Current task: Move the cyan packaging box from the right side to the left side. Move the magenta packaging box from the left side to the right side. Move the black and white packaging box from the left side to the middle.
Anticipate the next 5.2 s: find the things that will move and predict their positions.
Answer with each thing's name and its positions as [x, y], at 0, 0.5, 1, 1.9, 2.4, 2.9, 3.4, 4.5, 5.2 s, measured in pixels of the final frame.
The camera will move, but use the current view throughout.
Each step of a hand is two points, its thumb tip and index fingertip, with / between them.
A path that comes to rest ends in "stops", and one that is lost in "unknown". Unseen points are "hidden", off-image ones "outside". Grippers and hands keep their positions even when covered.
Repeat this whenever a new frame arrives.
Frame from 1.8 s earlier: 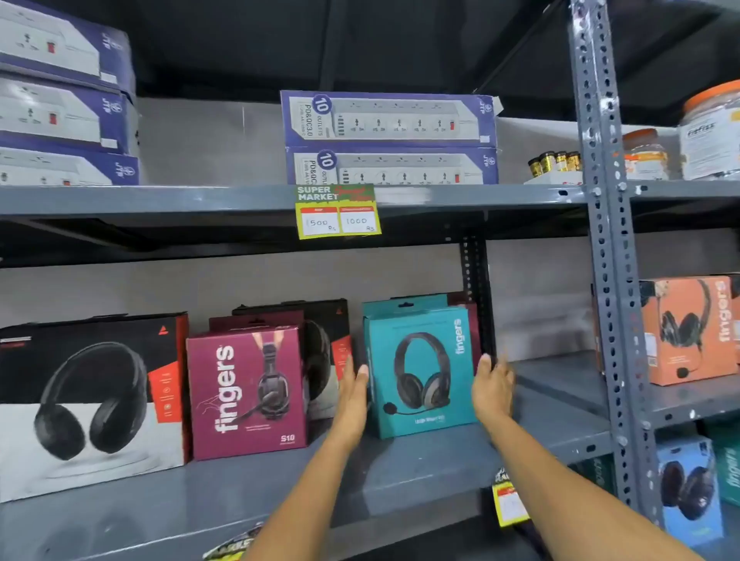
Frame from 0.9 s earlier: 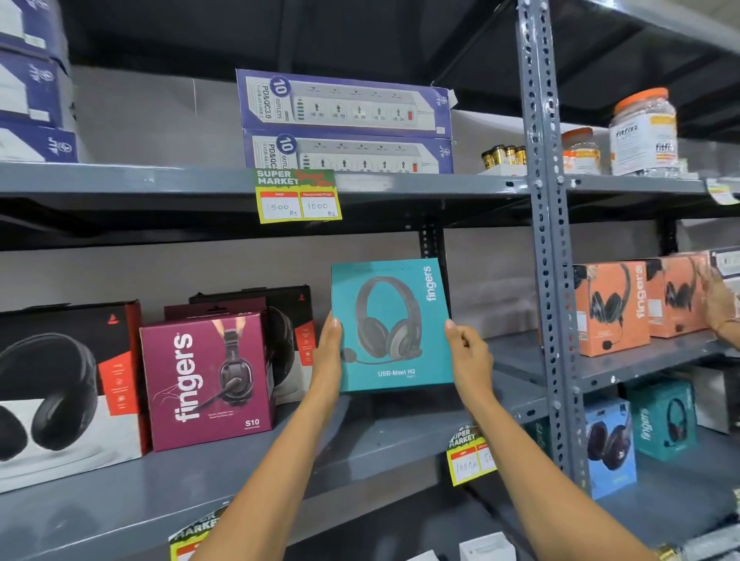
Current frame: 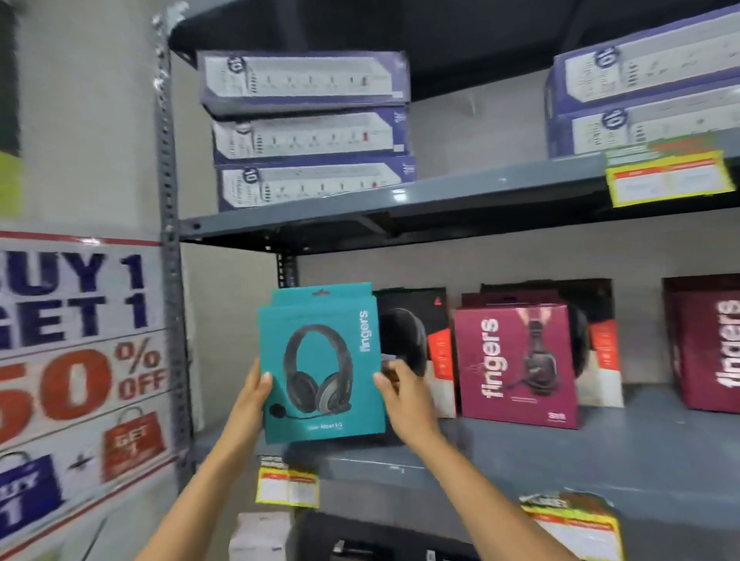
cyan Fingers headset box: [321, 367] [295, 374] stops
magenta Fingers headset box: [517, 364] [517, 364] [513, 362] [555, 337] [592, 333] outside outside stops
black and white headphone box: [414, 345] [414, 345] [414, 345] [414, 345] [414, 345] [414, 345] [414, 345] [457, 345] [520, 323]
left hand: [270, 374]/[276, 352] [257, 377]/[234, 360] [482, 363]/[458, 350] [493, 332]/[495, 320] [527, 331]/[517, 310] [734, 381]/[725, 340] [623, 449]/[600, 421] [426, 413]/[414, 426] [443, 347]/[449, 342]
right hand: [376, 374]/[378, 372] [377, 364]/[381, 348] [584, 364]/[588, 354] [644, 331]/[637, 330] [702, 320]/[685, 316] outside outside [505, 383]/[507, 368] [592, 341]/[574, 340]

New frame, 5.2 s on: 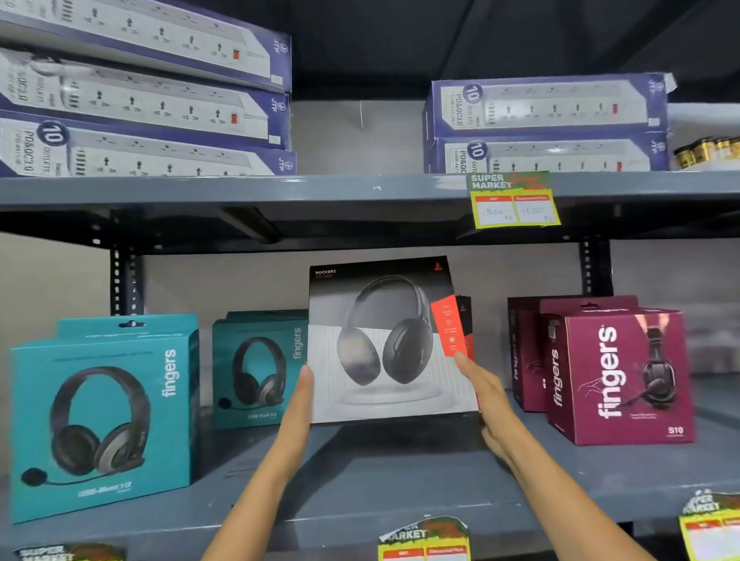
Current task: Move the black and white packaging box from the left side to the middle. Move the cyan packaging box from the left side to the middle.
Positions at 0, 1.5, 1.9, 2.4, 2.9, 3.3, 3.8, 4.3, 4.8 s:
cyan Fingers headset box: [104, 420] [104, 420] [131, 411] [128, 392] [228, 405] [258, 398] [244, 395] [227, 408] [220, 404]
black and white headphone box: [390, 340] [438, 372] stops
left hand: [309, 369]/[319, 361] [160, 371]/[153, 335] [5, 422]/[13, 412] [12, 396]/[35, 410] [138, 414]/[142, 412] [206, 381]/[215, 401] [185, 393]/[196, 411] [173, 403]/[181, 427] [165, 343]/[156, 306]
right hand: [453, 357]/[438, 356] [283, 360]/[292, 337] [187, 392]/[194, 384] [191, 370]/[189, 365] [290, 377]/[278, 381] [305, 370]/[280, 396] [294, 372]/[282, 381] [291, 386]/[271, 401] [337, 338]/[331, 320]

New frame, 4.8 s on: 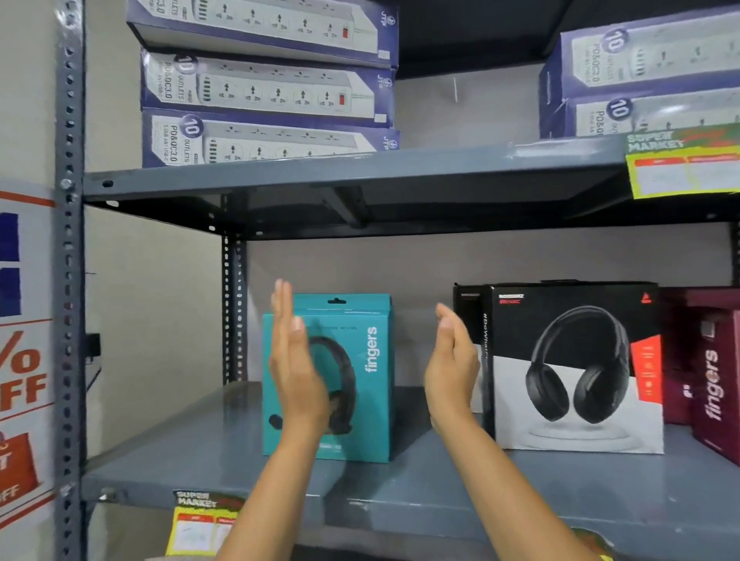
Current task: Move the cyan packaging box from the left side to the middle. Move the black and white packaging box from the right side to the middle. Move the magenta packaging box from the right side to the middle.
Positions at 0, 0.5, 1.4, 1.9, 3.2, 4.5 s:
magenta Fingers headset box: [719, 379] [719, 379] [719, 379] [719, 379] [719, 379] outside
black and white headphone box: [576, 368] [578, 368] [529, 363] [527, 369] [527, 379] [527, 379]
left hand: [294, 319]/[282, 284] [492, 352]/[504, 358] [456, 364]/[483, 378] [448, 381]/[478, 392] [685, 356]/[645, 303] [647, 374]/[705, 388]
right hand: [450, 323]/[440, 304] [662, 375]/[668, 372] [596, 363]/[565, 380] [600, 370]/[574, 389] outside outside

